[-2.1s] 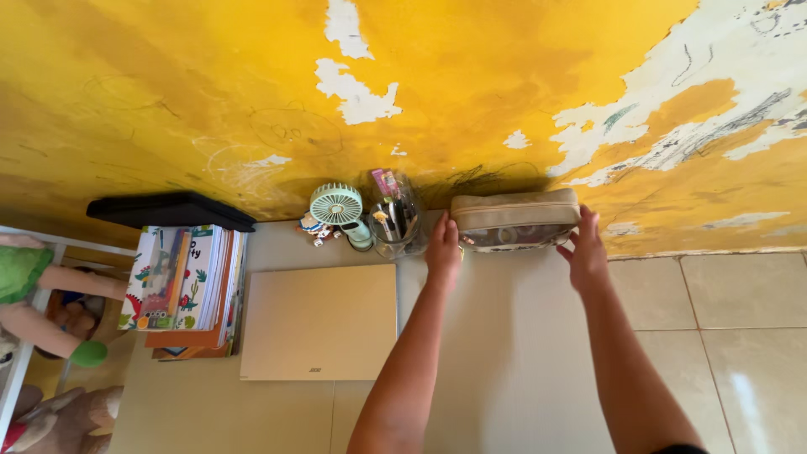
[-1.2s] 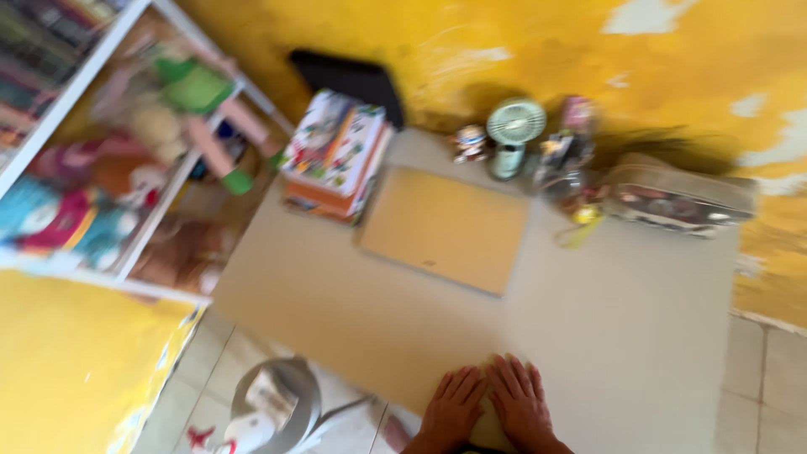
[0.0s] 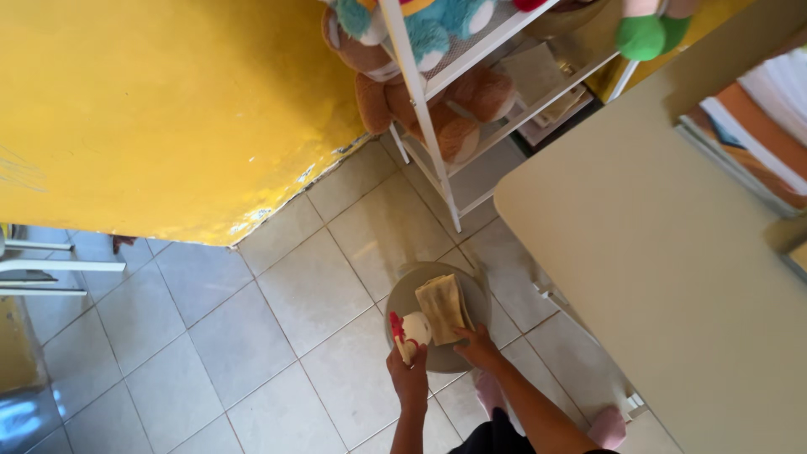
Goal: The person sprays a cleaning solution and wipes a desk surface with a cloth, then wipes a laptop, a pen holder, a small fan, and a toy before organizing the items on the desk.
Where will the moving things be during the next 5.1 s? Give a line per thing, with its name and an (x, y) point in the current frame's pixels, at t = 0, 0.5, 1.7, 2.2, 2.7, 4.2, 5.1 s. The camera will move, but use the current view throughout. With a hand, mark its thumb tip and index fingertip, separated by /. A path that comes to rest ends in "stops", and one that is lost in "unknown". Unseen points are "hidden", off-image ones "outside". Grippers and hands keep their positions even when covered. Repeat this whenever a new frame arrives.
white spray bottle with red nozzle: (411, 333) (392, 342) outside outside outside outside outside
beige cleaning cloth: (443, 309) (434, 327) outside outside outside outside outside
left hand: (423, 348)/(404, 336) (411, 362)/(397, 354) outside outside outside outside outside
right hand: (452, 348)/(453, 324) (452, 346)/(450, 332) outside outside outside outside outside

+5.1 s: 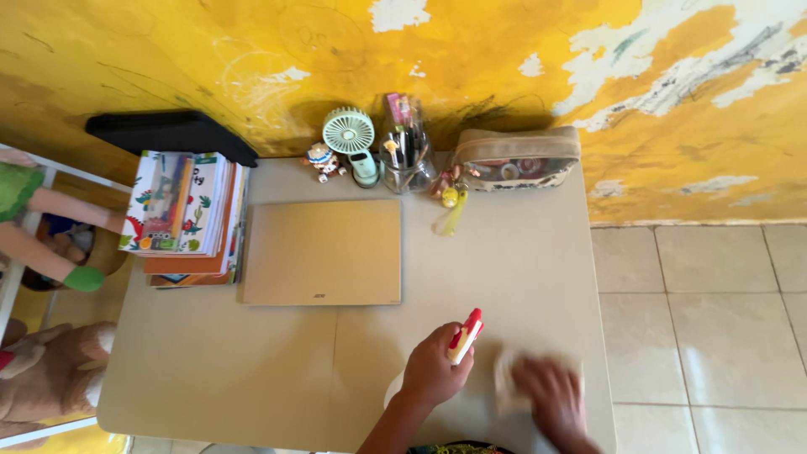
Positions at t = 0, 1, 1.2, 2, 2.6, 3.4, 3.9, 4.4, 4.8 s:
white spray bottle with red nozzle: (451, 351) (447, 344) (444, 343) (437, 358) (447, 362) (467, 333) (457, 330) (416, 335) (419, 340)
beige cleaning cloth: (532, 382) (523, 337) (514, 404) (472, 284) (516, 301) (536, 399) (538, 228) (519, 352) (506, 266)
left hand: (471, 351)/(465, 335) (463, 344)/(457, 327) (459, 340)/(452, 328) (461, 358)/(454, 343) (472, 364)/(464, 344) (486, 333)/(485, 318) (471, 333)/(466, 317) (404, 375)/(419, 305) (434, 236)/(440, 211)
right hand: (541, 392)/(518, 370) (528, 342)/(508, 330) (521, 412)/(495, 395) (473, 291)/(459, 277) (521, 310)/(501, 293) (536, 411)/(522, 394) (545, 238)/(531, 220) (524, 355)/(506, 340) (512, 271)/(497, 255)

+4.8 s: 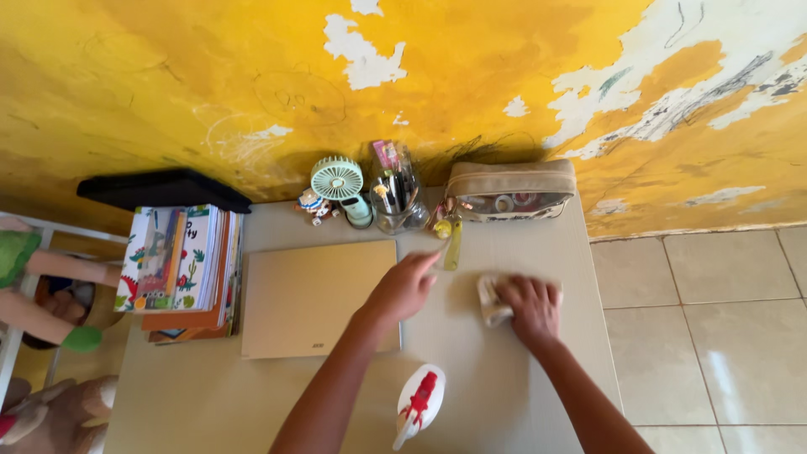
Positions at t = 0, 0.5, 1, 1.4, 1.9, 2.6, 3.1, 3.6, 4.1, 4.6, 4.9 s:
beige zippered pouch with clear window: (511, 190) (509, 194) (540, 239) (544, 301) (556, 358) (532, 368) (529, 373) (530, 373) (527, 371) (544, 373) (539, 364)
beige cleaning cloth: (509, 299) (513, 318) (530, 368) (531, 377) (633, 402) (608, 347) (603, 347) (599, 345) (594, 336) (642, 317) (581, 373)
left hand: (432, 278)/(436, 252) (457, 211)/(462, 191) (507, 280)/(504, 286) (509, 333)/(496, 325) (515, 418)/(514, 406) (476, 391)/(478, 380) (476, 397)/(473, 385) (479, 393)/(474, 386) (475, 394)/(473, 384) (506, 412)/(499, 388) (492, 380)/(484, 374)
right hand: (516, 303)/(499, 287) (516, 325)/(499, 310) (529, 382)/(515, 360) (533, 391)/(516, 370) (629, 408)/(631, 392) (633, 363)/(608, 349) (626, 362)/(596, 351) (625, 357)/(593, 346) (627, 347)/(597, 331) (628, 336)/(641, 313) (575, 386)/(600, 371)

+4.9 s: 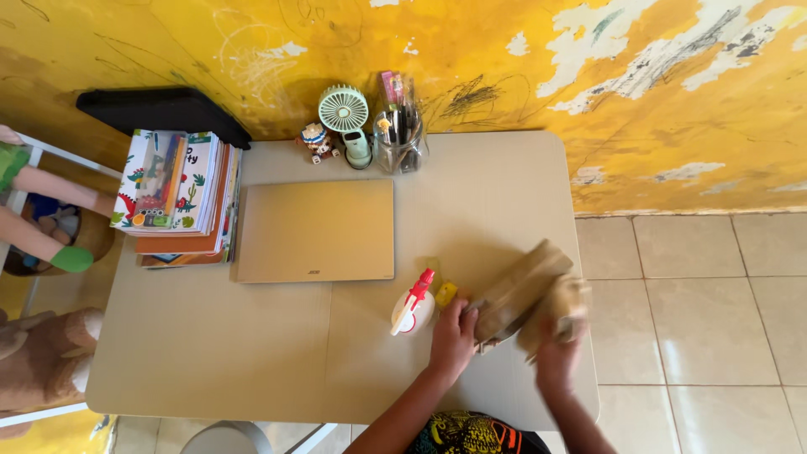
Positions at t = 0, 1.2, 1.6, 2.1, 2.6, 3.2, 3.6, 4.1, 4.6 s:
beige zippered pouch with clear window: (520, 295) (519, 309) (526, 340) (523, 336) (518, 314) (514, 298) (507, 296) (505, 309) (506, 315)
beige cleaning cloth: (555, 314) (540, 301) (515, 322) (536, 299) (567, 287) (561, 266) (550, 282) (544, 272) (533, 290)
left hand: (475, 311)/(468, 307) (477, 341)/(479, 333) (483, 365)/(491, 356) (473, 357)/(479, 347) (479, 328)/(474, 322) (479, 322)/(475, 322) (471, 325)/(468, 326) (465, 327)/(473, 307) (466, 326)/(469, 313)
right hand: (549, 324)/(572, 312) (571, 308)/(545, 295) (533, 315)/(508, 313) (546, 297)/(525, 294) (606, 306)/(565, 289) (570, 298)/(578, 275) (570, 319)/(566, 285) (585, 294)/(553, 272) (572, 312)/(537, 288)

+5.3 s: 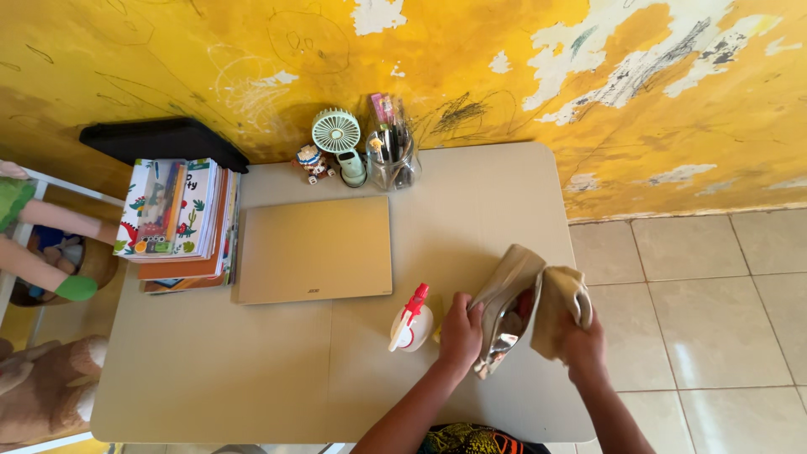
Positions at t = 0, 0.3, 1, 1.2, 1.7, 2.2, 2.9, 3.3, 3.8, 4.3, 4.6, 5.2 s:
beige zippered pouch with clear window: (508, 309) (501, 287) (504, 294) (501, 302) (499, 348) (481, 383) stops
white spray bottle with red nozzle: (411, 323) (411, 323) (411, 323) (411, 323) (411, 323) (411, 323) (436, 263) (451, 255) (452, 270) (432, 275) (436, 282) (436, 285)
beige cleaning cloth: (560, 310) (510, 345) (518, 308) (543, 303) (582, 290) (484, 256) (498, 283) (506, 306) (499, 165) (473, 293) (448, 198) (514, 165)
left hand: (480, 303)/(472, 302) (490, 290)/(479, 293) (509, 338)/(485, 303) (493, 331)/(483, 314) (465, 376)/(479, 328) (403, 385)/(401, 346) (458, 281)/(445, 247) (475, 261)/(460, 250) (480, 287)/(467, 266) (452, 300)/(438, 276) (458, 308)/(444, 283) (462, 308)/(446, 288)
right hand: (564, 315)/(572, 300) (523, 369)/(515, 333) (523, 336)/(532, 299) (549, 314)/(557, 289) (581, 292)/(591, 279) (494, 260)/(476, 247) (521, 287)/(494, 271) (523, 311)/(502, 292) (513, 174)/(496, 159) (487, 292)/(464, 277) (462, 202)/(443, 189) (532, 171)/(511, 158)

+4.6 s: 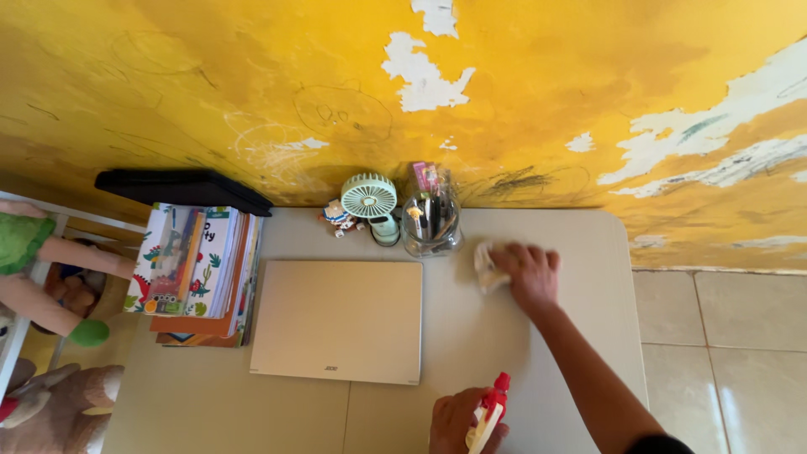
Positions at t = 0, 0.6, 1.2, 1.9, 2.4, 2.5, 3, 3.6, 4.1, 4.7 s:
beige zippered pouch with clear window: outside outside outside outside outside outside outside outside (557, 371) (553, 248)
white spray bottle with red nozzle: (483, 420) (483, 425) (486, 453) outside outside outside outside stops
beige cleaning cloth: (497, 265) (579, 229) (598, 368) (544, 249) (518, 423) (503, 386) (473, 353) (571, 341) (611, 440) outside
left hand: (503, 426)/(488, 393) (508, 426)/(491, 398) (501, 439)/(491, 408) (491, 452)/(479, 423) (442, 439)/(431, 415) (416, 447)/(404, 417) outside/(407, 441) outside (541, 390)/(528, 398) (558, 239)/(555, 239)
right hand: (514, 270)/(492, 254) (600, 240)/(576, 221) (632, 399)/(602, 362) (565, 269)/(544, 248) (541, 424)/(504, 404) (529, 387)/(495, 369) (496, 354)/(467, 342) (603, 357)/(571, 331) outside/(618, 436) outside/(624, 447)

